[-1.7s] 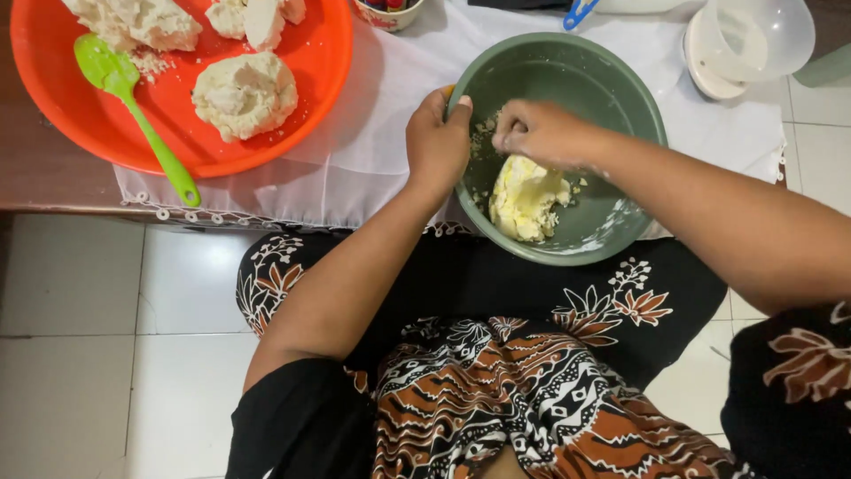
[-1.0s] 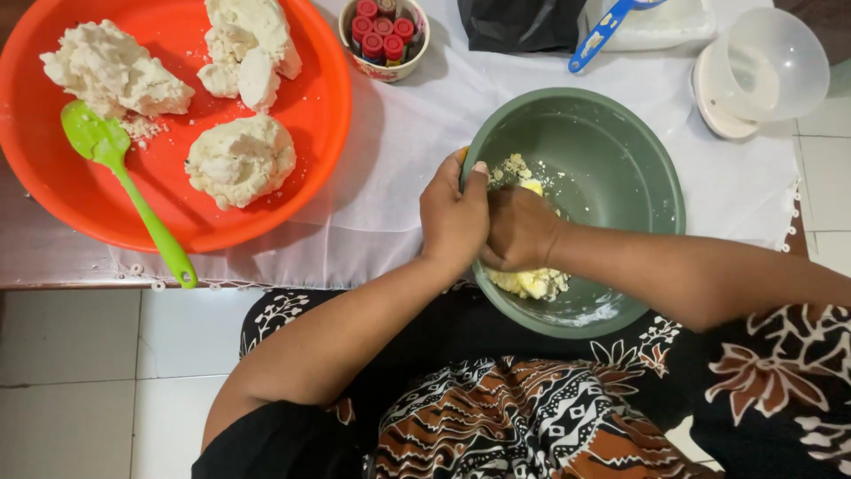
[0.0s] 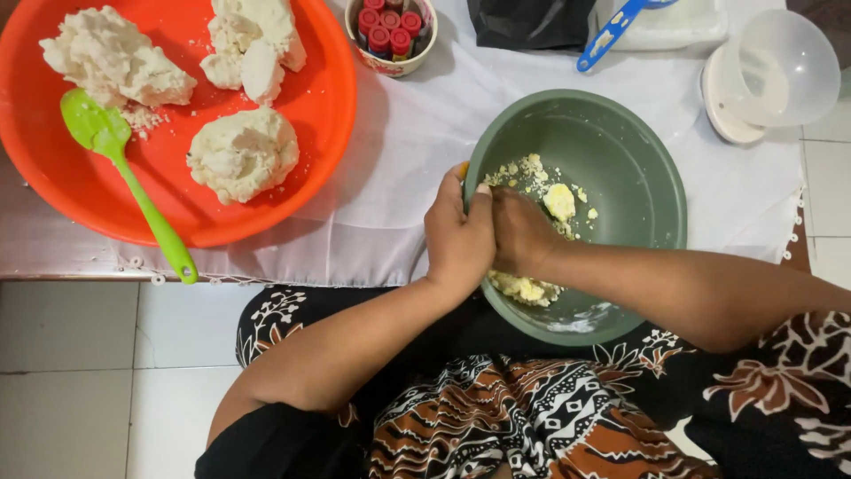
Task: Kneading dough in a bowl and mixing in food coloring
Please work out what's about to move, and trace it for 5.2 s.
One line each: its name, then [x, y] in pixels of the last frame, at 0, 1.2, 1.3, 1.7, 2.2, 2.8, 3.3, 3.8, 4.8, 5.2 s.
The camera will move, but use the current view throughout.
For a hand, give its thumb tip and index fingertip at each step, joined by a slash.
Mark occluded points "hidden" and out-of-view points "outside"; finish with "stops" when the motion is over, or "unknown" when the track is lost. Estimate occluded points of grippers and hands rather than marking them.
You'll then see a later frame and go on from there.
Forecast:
green plastic mixing bowl: [576, 217] [570, 202] [570, 204] [593, 214] [642, 204] [596, 179] [596, 165] [590, 168] [590, 184] [603, 214]
yellow dough: [525, 259] [533, 237] [530, 248] [540, 249] [553, 217] [537, 219] [511, 225] [512, 228] [514, 256] [521, 243]
left hand: [487, 190]/[473, 162] [480, 184]/[466, 157] [479, 186]/[467, 161] [498, 235]/[472, 192] [542, 194]/[558, 124] [490, 167]/[479, 132] [496, 160]/[487, 131] [490, 166]/[474, 131] [483, 182]/[478, 143] [476, 189]/[468, 154]
right hand: [471, 230]/[480, 226] [476, 253]/[491, 242] [471, 248]/[499, 238] [478, 229]/[504, 217] [557, 159]/[558, 157] [534, 214]/[531, 173] [481, 208]/[480, 187] [493, 163]/[498, 183] [475, 225]/[493, 226] [508, 206]/[511, 187]

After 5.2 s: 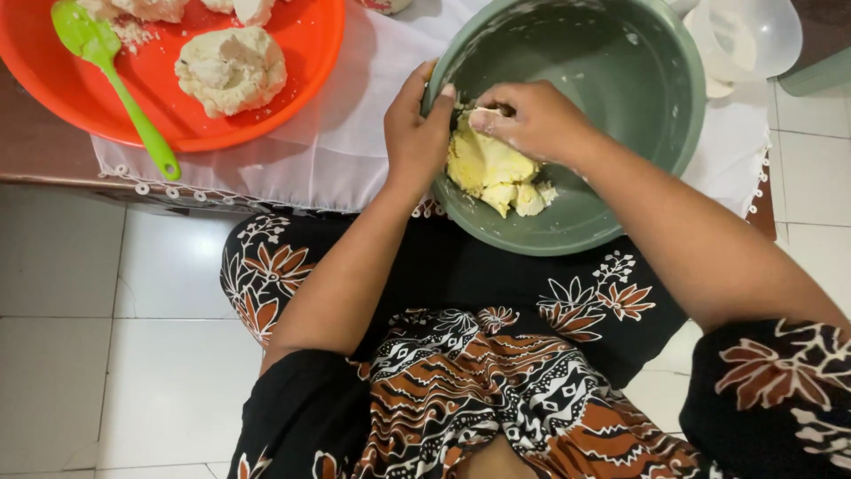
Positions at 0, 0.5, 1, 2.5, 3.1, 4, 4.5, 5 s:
green plastic mixing bowl: [565, 122] [562, 95] [546, 102] [554, 113] [558, 109] [546, 116] [543, 115] [547, 126]
yellow dough: [492, 166] [507, 166] [480, 164] [497, 144] [518, 137] [485, 149] [479, 169] [478, 167]
left hand: [447, 97]/[441, 64] [462, 78]/[459, 50] [450, 84]/[446, 51] [457, 95]/[440, 67] [467, 128]/[441, 114] [447, 81]/[449, 73] [460, 72]/[461, 64] [452, 75]/[454, 65]
right hand: [479, 124]/[484, 112] [458, 140]/[461, 114] [469, 76]/[462, 105] [505, 109]/[506, 96] [569, 116]/[569, 106] [471, 97]/[473, 75] [463, 121]/[463, 117] [469, 91]/[460, 99]

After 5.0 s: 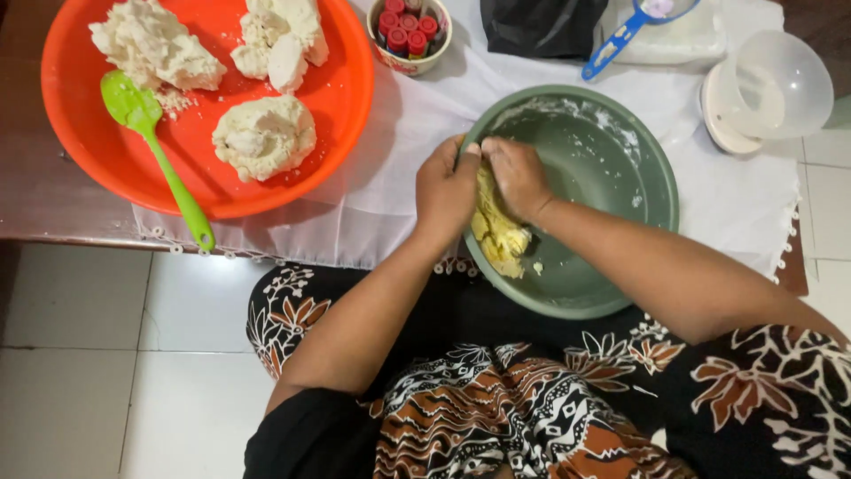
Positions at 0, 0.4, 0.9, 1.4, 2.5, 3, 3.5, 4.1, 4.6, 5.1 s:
green plastic mixing bowl: [568, 201] [567, 197] [563, 174] [563, 188] [561, 189] [567, 187] [561, 189] [614, 223] [560, 184] [562, 178]
yellow dough: [497, 226] [511, 236] [507, 237] [512, 233] [514, 225] [519, 258] [509, 249] [542, 279] [504, 238] [516, 221]
left hand: [475, 151]/[477, 137] [472, 143]/[475, 130] [466, 141]/[465, 127] [464, 157]/[469, 141] [469, 165]/[464, 147] [475, 152]/[473, 136] [475, 171]/[459, 140] [499, 225]/[493, 177] [454, 210]/[451, 170] [466, 150]/[477, 111]
right hand: [490, 154]/[481, 160] [497, 194]/[494, 198] [469, 201]/[486, 193] [505, 205]/[510, 175] [497, 181]/[501, 179] [496, 198]/[480, 196] [471, 178]/[474, 186] [498, 221]/[492, 195] [450, 199]/[458, 191] [509, 185]/[491, 164]

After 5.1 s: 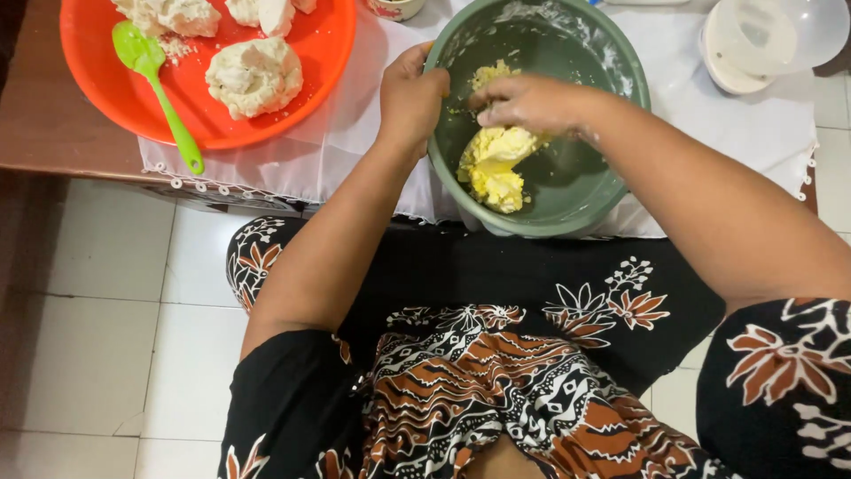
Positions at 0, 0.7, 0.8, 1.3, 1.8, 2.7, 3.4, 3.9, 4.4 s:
green plastic mixing bowl: [537, 113] [512, 102] [514, 105] [522, 113] [512, 98] [517, 109] [519, 106] [558, 115] [571, 97]
yellow dough: [496, 162] [484, 182] [485, 182] [483, 162] [484, 185] [474, 160] [481, 179] [503, 160] [489, 169]
left hand: [440, 86]/[451, 48] [426, 96]/[422, 59] [428, 96]/[425, 61] [422, 99]/[422, 64] [426, 92]/[420, 58] [421, 98]/[426, 67] [433, 98]/[418, 67] [457, 128]/[452, 107] [477, 70]/[483, 51]
right hand: [485, 123]/[473, 107] [442, 144]/[468, 139] [441, 138]/[465, 135] [444, 118]/[456, 124] [437, 153]/[455, 148] [468, 118]/[463, 97] [434, 110]/[441, 112] [501, 120]/[491, 106] [477, 121]/[477, 123]

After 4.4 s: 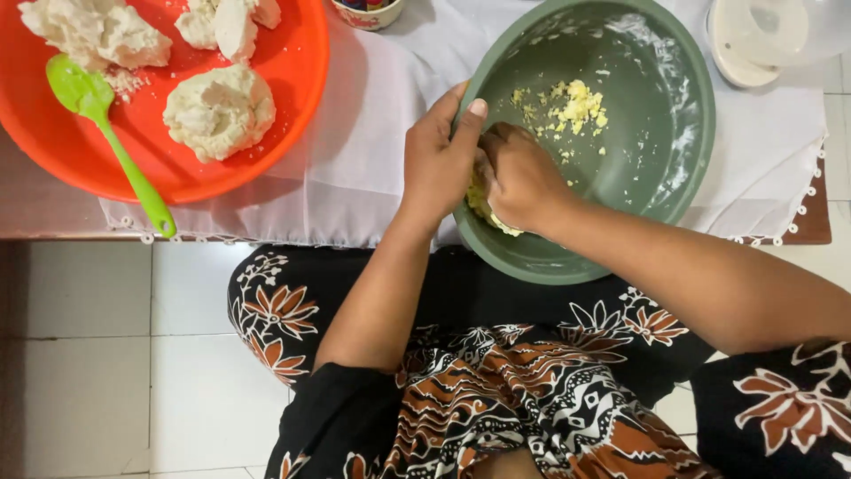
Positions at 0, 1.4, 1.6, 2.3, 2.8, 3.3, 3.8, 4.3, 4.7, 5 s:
green plastic mixing bowl: [582, 137] [560, 134] [562, 135] [564, 154] [560, 155] [547, 150] [547, 151] [548, 142] [552, 174] [551, 178]
yellow dough: [492, 206] [506, 167] [506, 167] [506, 167] [485, 158] [495, 155] [493, 164] [489, 177] [498, 184] [484, 196]
left hand: [477, 112]/[480, 85] [463, 155]/[438, 139] [471, 161]/[443, 141] [456, 135]/[462, 100] [454, 122]/[458, 108] [454, 129]/[453, 115] [452, 124]/[452, 109] [454, 120]/[452, 107] [452, 118]/[454, 109] [459, 107]/[462, 99]
right hand: [477, 156]/[475, 154] [573, 134]/[575, 121] [595, 131]/[580, 119] [591, 143]/[598, 131] [490, 206]/[483, 174] [529, 145]/[511, 106] [477, 113]/[474, 113] [478, 110]/[485, 125] [493, 129]/[498, 116] [492, 152]/[480, 137]

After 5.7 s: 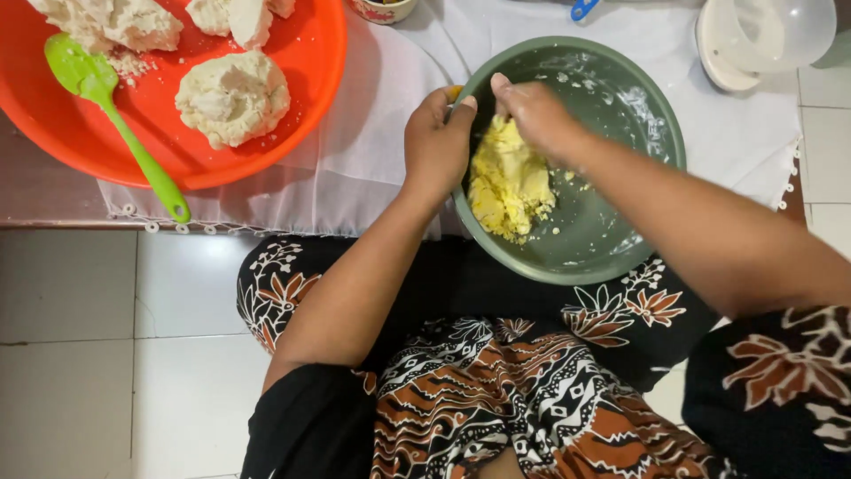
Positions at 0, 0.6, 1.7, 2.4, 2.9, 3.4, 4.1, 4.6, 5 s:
green plastic mixing bowl: [568, 160] [563, 157] [566, 155] [566, 155] [559, 150] [573, 156] [643, 120] [593, 103] [597, 132]
yellow dough: [509, 180] [509, 218] [511, 220] [528, 198] [520, 206] [522, 217] [540, 152] [528, 150] [532, 169]
left hand: [471, 103]/[471, 91] [473, 102]/[472, 93] [477, 115]/[467, 98] [465, 125]/[461, 103] [467, 119]/[461, 97] [481, 139]/[460, 106] [542, 146]/[536, 87] [489, 107]/[464, 71] [482, 137]/[490, 84]
right hand: [501, 95]/[499, 130] [466, 195]/[487, 194] [467, 181]/[471, 178] [484, 114]/[508, 143] [480, 211]/[488, 196] [466, 189]/[495, 185] [585, 100]/[583, 115] [556, 161]/[570, 125] [520, 149]/[538, 89]

